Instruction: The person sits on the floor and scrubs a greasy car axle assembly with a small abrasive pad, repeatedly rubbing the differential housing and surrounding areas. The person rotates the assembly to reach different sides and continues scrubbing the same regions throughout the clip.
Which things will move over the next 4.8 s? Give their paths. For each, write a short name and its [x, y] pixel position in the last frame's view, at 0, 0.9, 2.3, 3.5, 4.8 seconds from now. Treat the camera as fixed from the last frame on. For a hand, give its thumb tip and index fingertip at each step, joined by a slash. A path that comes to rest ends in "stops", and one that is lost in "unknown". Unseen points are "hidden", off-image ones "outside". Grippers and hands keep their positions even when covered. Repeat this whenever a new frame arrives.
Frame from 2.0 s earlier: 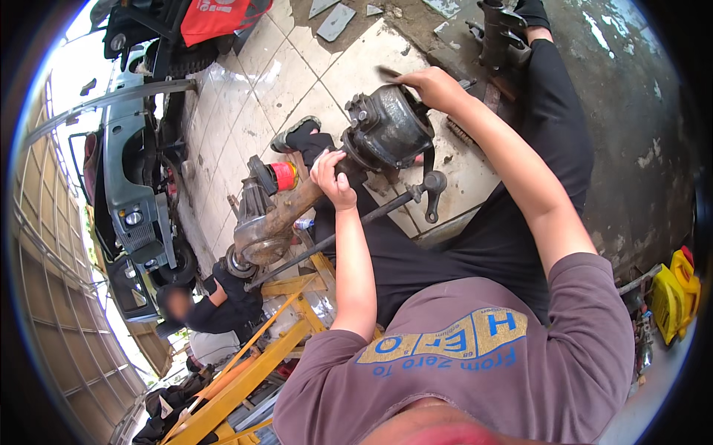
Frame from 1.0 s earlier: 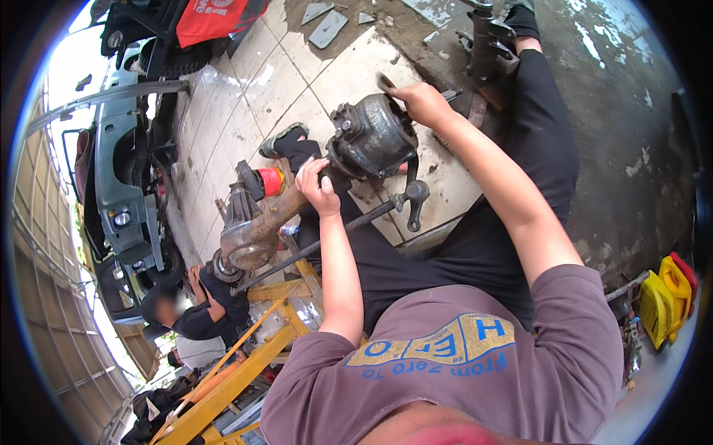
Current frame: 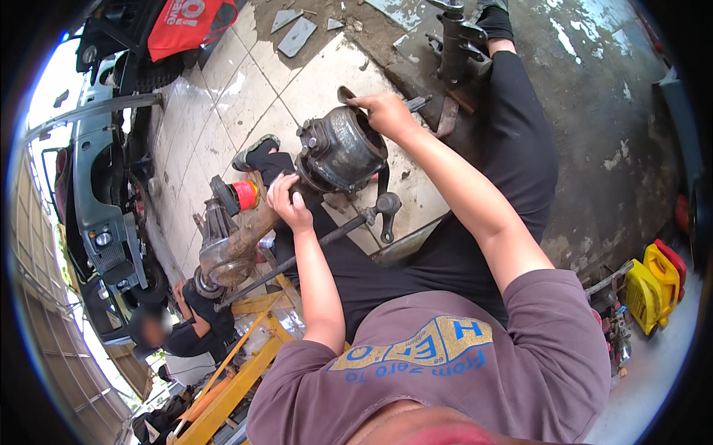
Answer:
small abrasive pad: [346, 95] [363, 98] [384, 127] [380, 141] [367, 130]
left hand: [299, 191]/[298, 177] [308, 180]/[303, 173] [316, 165]/[313, 162] [311, 172]/[312, 168] [311, 170]/[310, 166]
right hand: [369, 112]/[348, 103] [378, 107]/[366, 102] [398, 148]/[379, 129] [387, 176]/[375, 142] [373, 170]/[363, 135]

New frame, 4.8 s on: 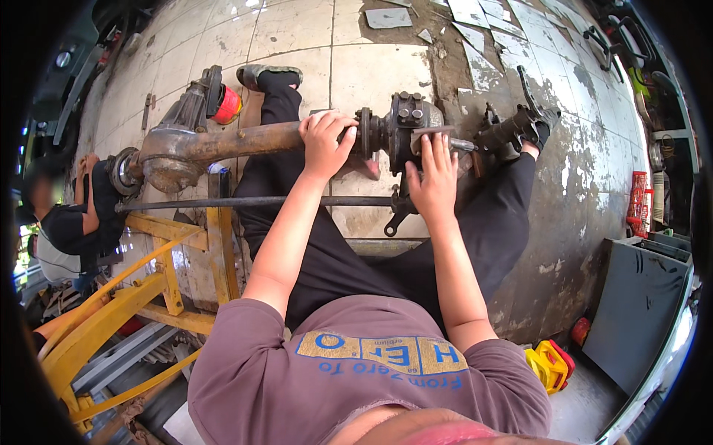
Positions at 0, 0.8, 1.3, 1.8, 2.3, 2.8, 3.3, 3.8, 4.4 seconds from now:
right hand: [405, 169]/[425, 138] [400, 177]/[419, 144] [399, 183]/[417, 150] [407, 160]/[427, 129] [407, 177]/[426, 147] [410, 160]/[432, 132] [396, 179]/[418, 149] [402, 157]/[421, 129] [413, 155]/[432, 126]

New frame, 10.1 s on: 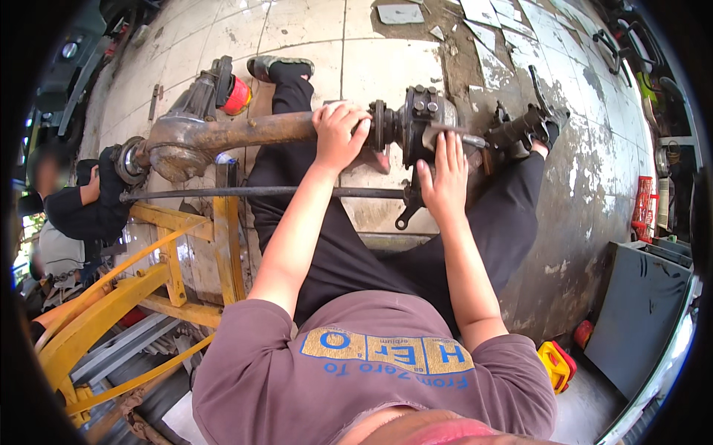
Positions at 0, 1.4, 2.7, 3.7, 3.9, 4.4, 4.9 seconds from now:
small abrasive pad: [442, 132] [441, 133] [440, 126] [442, 131] [448, 118] [439, 135] [445, 118]
right hand: [418, 163]/[441, 135] [417, 164]/[439, 136] [418, 156]/[437, 128] [417, 161]/[439, 133] [427, 145]/[447, 120] [415, 166]/[436, 137] [426, 147]/[443, 121]

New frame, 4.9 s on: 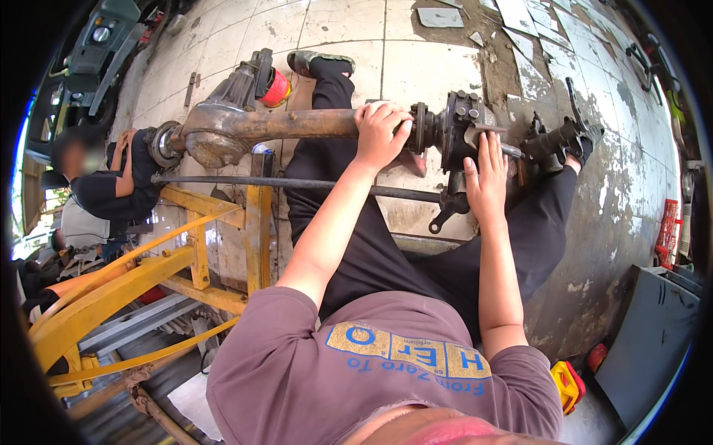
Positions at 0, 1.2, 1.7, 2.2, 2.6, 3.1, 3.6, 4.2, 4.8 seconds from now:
small abrasive pad: [485, 132] [479, 142] [481, 137] [478, 142] [479, 133] [476, 144] [479, 130] [476, 136] [477, 148]
right hand: [465, 160]/[482, 135] [456, 170]/[477, 144] [456, 166]/[478, 140] [454, 172]/[476, 145] [457, 160]/[478, 134] [451, 176]/[474, 147] [455, 161]/[478, 133] [450, 171]/[472, 138] [451, 181]/[474, 150]

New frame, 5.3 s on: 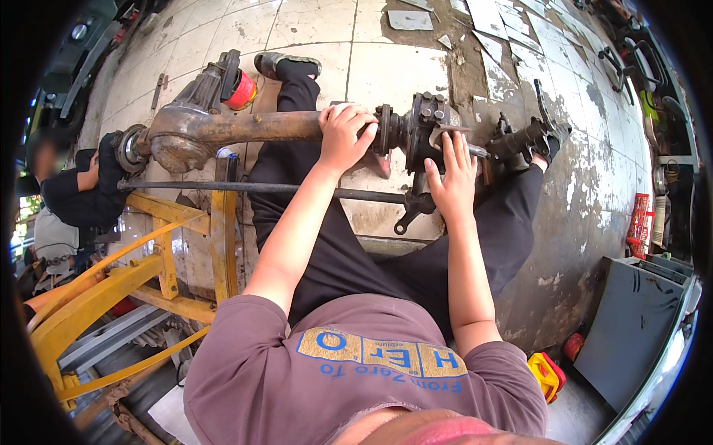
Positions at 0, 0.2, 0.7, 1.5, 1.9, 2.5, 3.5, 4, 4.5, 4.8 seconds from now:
small abrasive pad: [449, 132] [445, 146] [450, 134] [447, 143] [442, 150] [447, 138] [447, 133] [448, 146] [447, 130] [446, 134]
right hand: [425, 164]/[446, 134] [422, 177]/[441, 148] [425, 165]/[445, 136] [421, 173]/[443, 145] [418, 180]/[438, 151] [422, 169]/[443, 140] [423, 160]/[444, 132] [420, 176]/[443, 147] [422, 158]/[446, 130] [422, 162]/[443, 134]

